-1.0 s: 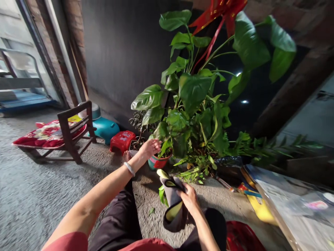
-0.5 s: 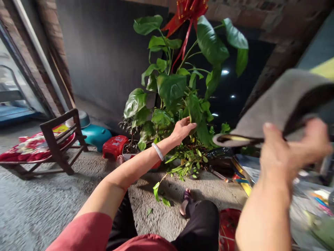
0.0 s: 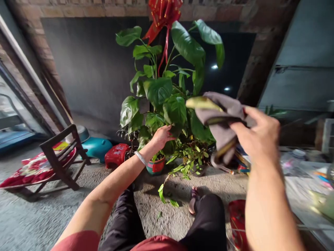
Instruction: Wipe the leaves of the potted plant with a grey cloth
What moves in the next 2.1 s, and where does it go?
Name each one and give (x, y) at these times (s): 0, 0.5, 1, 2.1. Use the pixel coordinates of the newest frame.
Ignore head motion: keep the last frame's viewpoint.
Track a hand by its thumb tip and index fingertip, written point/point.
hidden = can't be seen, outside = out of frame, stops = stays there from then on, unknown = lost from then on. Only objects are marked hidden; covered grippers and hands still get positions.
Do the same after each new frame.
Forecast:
grey cloth with yellow-green lining: (220, 125) (211, 135) (208, 146) (181, 151)
left hand: (172, 126)/(170, 128) (169, 129)/(169, 131) (169, 128)/(166, 133) (161, 147)/(159, 148)
right hand: (227, 125)/(225, 113) (221, 134)/(216, 124) (215, 141)/(212, 134) (187, 148)/(181, 139)

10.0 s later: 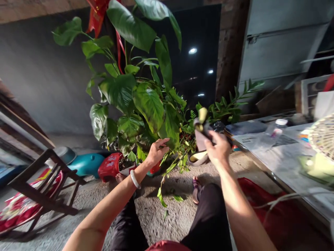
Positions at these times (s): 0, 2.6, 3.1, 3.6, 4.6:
grey cloth with yellow-green lining: (202, 136) (173, 200) (147, 189) (146, 201) (152, 168)
left hand: (168, 148)/(169, 140) (142, 149)/(142, 152) (137, 155)/(133, 159) unknown
right hand: (206, 141)/(204, 134) (175, 190)/(176, 183) (146, 173)/(142, 168) (147, 188)/(144, 182) (153, 161)/(155, 155)

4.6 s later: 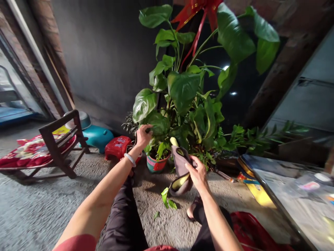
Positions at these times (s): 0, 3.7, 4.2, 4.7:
grey cloth with yellow-green lining: (181, 169) (238, 171) (234, 181) (232, 186)
left hand: (152, 132)/(154, 127) (189, 176)/(188, 179) stops
right hand: (186, 163)/(186, 158) (238, 172)/(243, 169) (239, 177)/(242, 172) (237, 182)/(236, 177)

